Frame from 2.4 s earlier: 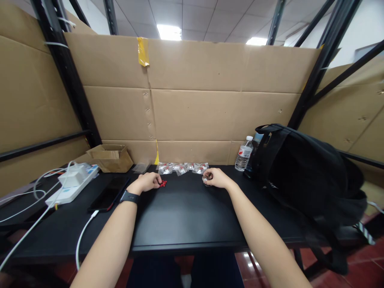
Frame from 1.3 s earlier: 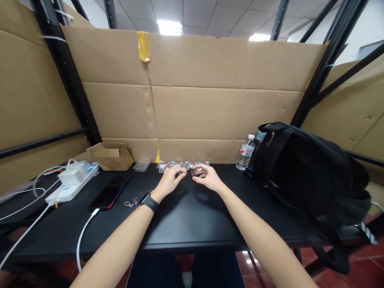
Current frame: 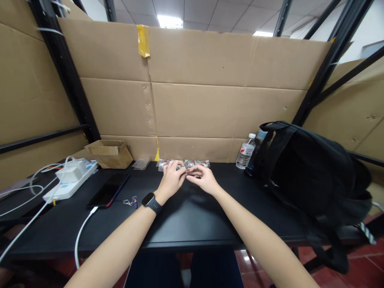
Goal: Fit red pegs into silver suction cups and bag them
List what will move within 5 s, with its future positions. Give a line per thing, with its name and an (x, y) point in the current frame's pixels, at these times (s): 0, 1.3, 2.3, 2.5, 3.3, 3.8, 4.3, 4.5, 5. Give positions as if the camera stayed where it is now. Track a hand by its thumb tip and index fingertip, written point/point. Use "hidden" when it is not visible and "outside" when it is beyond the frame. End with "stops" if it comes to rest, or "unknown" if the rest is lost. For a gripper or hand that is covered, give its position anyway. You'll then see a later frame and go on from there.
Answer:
silver suction cup: (190, 172) (191, 186) stops
silver suction cup: hidden hidden (207, 177) (207, 176) (195, 171) (193, 171) (192, 171) (192, 172) (191, 174)
red peg: (185, 171) (193, 184) (191, 187) stops
red peg: hidden hidden (165, 182) (166, 180) (183, 173) (187, 171) (187, 171) (187, 171) (189, 174)
left hand: (185, 174)/(188, 173) (178, 177)/(184, 174) (161, 180)/(165, 179) (161, 180)/(163, 179) (184, 174)/(185, 174) (188, 173)/(189, 173) stops
right hand: (188, 178)/(190, 173) (194, 180)/(195, 182) (207, 181)/(206, 177) (206, 179)/(206, 175) (194, 176)/(194, 169) (190, 177)/(191, 169) (189, 176)/(190, 169) (189, 176)/(191, 170) (192, 171)/(191, 174)

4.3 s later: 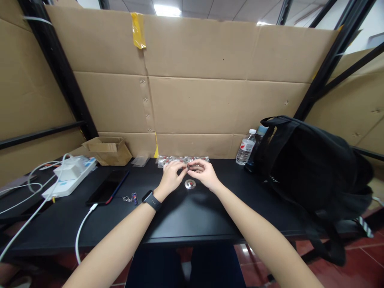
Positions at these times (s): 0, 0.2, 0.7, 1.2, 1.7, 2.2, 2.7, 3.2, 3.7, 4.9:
silver suction cup: (191, 168) (192, 168) (190, 171) (189, 174) (194, 176) stops
silver suction cup: hidden hidden hidden hidden hidden (207, 177) (208, 175) (205, 172) (192, 169) (189, 170)
red peg: (187, 168) (187, 168) (189, 170) (192, 173) (196, 174) (195, 177) (195, 177) (195, 177) hidden hidden
red peg: hidden hidden hidden hidden hidden (170, 179) (169, 177) (175, 169) (185, 169) (187, 170)
left hand: (186, 170)/(187, 171) (185, 170)/(187, 170) (187, 171)/(188, 172) (187, 168)/(191, 165) (183, 174)/(186, 173) (171, 177)/(172, 178) (165, 180)/(168, 176) (176, 170)/(177, 172) (186, 171)/(188, 172) (186, 169)/(187, 170)
right hand: (188, 173)/(190, 166) (188, 173)/(190, 167) (191, 167)/(191, 170) (190, 172)/(192, 174) (196, 172)/(196, 175) (204, 170)/(202, 169) (208, 181)/(205, 175) (206, 178)/(203, 172) (190, 175)/(189, 167) (189, 171)/(189, 172)

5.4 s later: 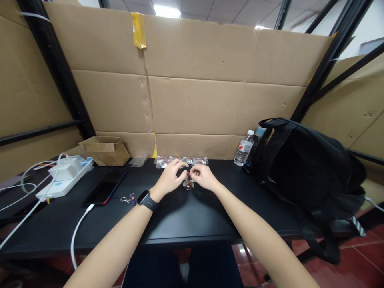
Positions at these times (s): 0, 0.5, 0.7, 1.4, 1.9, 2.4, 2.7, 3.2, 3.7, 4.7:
silver suction cup: (192, 178) (192, 178) (192, 176) (192, 170) (190, 171) (190, 168) (193, 166) (194, 167) (195, 167) (198, 166)
silver suction cup: (185, 174) (183, 176) (183, 176) (184, 170) (187, 171) (191, 170) (194, 169) (196, 169) (197, 169) (201, 169)
red peg: hidden hidden (193, 176) (190, 170) (189, 171) (186, 169) (189, 167) (189, 167) (189, 168) (192, 166)
small clear plastic bag: (139, 161) (139, 161) (139, 161) (139, 161) (139, 161) (139, 161) (139, 161) (141, 162) (144, 161) (152, 154)
left hand: (186, 171)/(189, 168) (183, 174)/(185, 176) (182, 174)/(183, 176) (185, 170)/(186, 170) (186, 170)/(187, 170) (165, 160)/(165, 158) (143, 167)/(145, 166) (142, 165)/(142, 162) (138, 165)/(142, 163) (152, 157)/(152, 151)
right hand: (191, 175)/(190, 177) (193, 176)/(189, 172) (195, 177)/(188, 177) (190, 169)/(190, 169) (191, 171)/(188, 163) (190, 173)/(188, 163) (193, 170)/(192, 161) stops

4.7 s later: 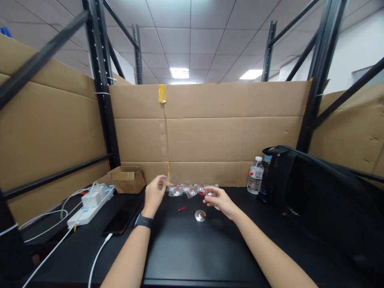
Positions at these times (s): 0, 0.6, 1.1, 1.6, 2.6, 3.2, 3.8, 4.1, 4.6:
silver suction cup: (209, 194) (214, 194) (213, 195) (211, 196) (211, 204) (206, 206) (202, 205) stops
silver suction cup: (211, 198) (218, 204) (217, 205) (213, 199) (213, 205) hidden hidden hidden hidden
red peg: (202, 194) (207, 193) (206, 195) (205, 197) (208, 205) (204, 206) (202, 205) hidden hidden
red peg: hidden (214, 193) (211, 194) (209, 195) hidden (206, 211) (206, 215) (207, 213) (212, 214)
small clear plastic bag: (166, 182) (200, 202) stops
left hand: (166, 185)/(166, 179) (193, 206)/(195, 206) (191, 207)/(197, 208) (197, 207)/(199, 209) (202, 214)/(205, 217) (204, 215)/(204, 223) (205, 217)/(205, 224) (205, 216)/(205, 223) (203, 213)/(203, 220)
right hand: (205, 198)/(204, 189) (208, 197)/(207, 188) (207, 200)/(205, 191) (206, 202)/(204, 193) (209, 213)/(208, 206) (207, 214)/(207, 211) (206, 212)/(204, 210) (208, 209)/(207, 211) (211, 210)/(210, 210)

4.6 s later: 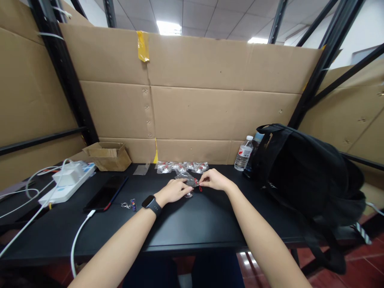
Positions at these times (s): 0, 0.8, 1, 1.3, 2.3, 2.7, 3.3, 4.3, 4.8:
silver suction cup: hidden (196, 183) (196, 182) (198, 178) (192, 179) (192, 180) (192, 180) (189, 176) hidden
red peg: (200, 189) (195, 186) (193, 185) (192, 182) hidden hidden hidden hidden hidden
small clear plastic bag: (187, 179) (186, 178) (186, 178) (187, 178) (189, 180) (189, 178) (190, 181) (188, 176) (164, 169)
left hand: (192, 189)/(191, 194) (193, 190)/(191, 196) (193, 191)/(191, 198) (193, 191)/(192, 197) (178, 179)/(186, 174) (183, 179)/(184, 180) (182, 180)/(184, 175) (181, 176)/(181, 176) (169, 172)/(166, 171)
right hand: (200, 185)/(199, 185) (195, 183)/(193, 184) (195, 185)/(194, 185) (194, 185)/(197, 180) (198, 181)/(196, 177) (196, 182)/(196, 183) (197, 181)/(194, 175) (194, 174)/(193, 177) (203, 183)/(201, 176)

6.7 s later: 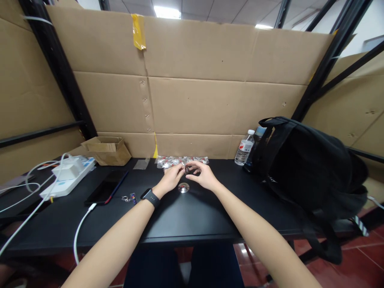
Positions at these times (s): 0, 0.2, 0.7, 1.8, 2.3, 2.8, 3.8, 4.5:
silver suction cup: (190, 170) (190, 170) (190, 170) (190, 169) (189, 170) (188, 170) (195, 177) (195, 180)
red peg: (184, 168) (184, 168) (185, 169) (187, 170) (188, 170) (190, 171) (197, 174) (198, 178)
left hand: (185, 170)/(185, 173) (186, 170)/(187, 173) (185, 171)/(187, 173) (187, 172)/(188, 174) (186, 172)/(188, 174) (186, 175)/(190, 168) (188, 190)/(187, 187) (183, 180)/(182, 184)
right hand: (187, 177)/(187, 165) (186, 177)/(187, 164) (187, 177)/(187, 164) (190, 171)/(189, 171) (190, 172)/(190, 174) (191, 172)/(191, 174) (198, 174)/(199, 176) (199, 180)/(196, 181)

